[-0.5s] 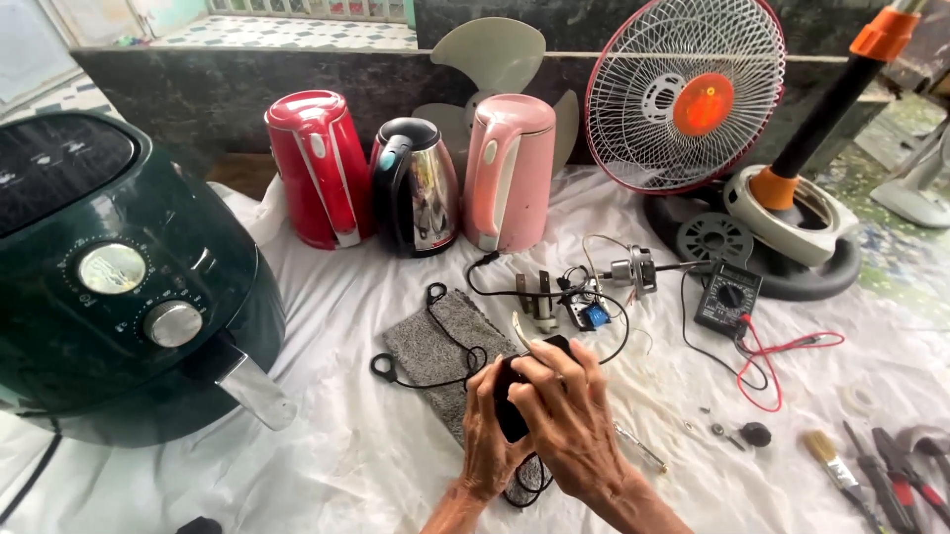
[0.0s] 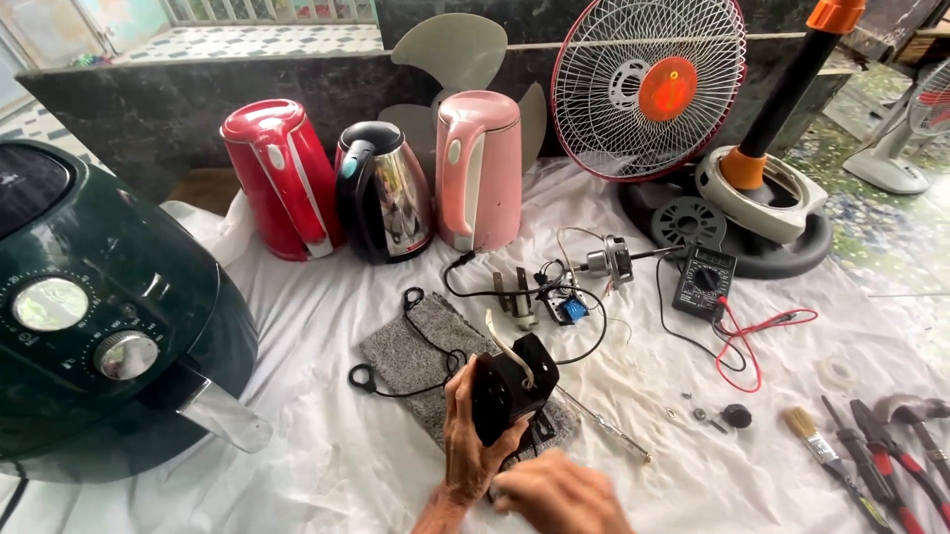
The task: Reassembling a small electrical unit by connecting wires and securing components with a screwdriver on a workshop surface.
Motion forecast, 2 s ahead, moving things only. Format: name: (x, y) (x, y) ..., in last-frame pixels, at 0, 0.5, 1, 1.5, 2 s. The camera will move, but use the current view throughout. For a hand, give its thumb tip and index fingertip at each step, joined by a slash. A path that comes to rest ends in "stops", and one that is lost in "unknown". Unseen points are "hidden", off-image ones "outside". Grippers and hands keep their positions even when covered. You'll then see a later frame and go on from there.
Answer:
round circuit board assembly with white plastic part: (518, 297) (518, 297) (518, 297) (507, 277) (567, 270)
left hand: (520, 415)/(470, 358) (518, 414)/(479, 358) (529, 426)/(471, 364) (527, 423)/(471, 363) (538, 440)/(473, 363)
right hand: (509, 497)/(515, 473) (591, 452)/(595, 434) (505, 271)/(524, 268) (494, 245)/(514, 231) (589, 264)/(593, 225)

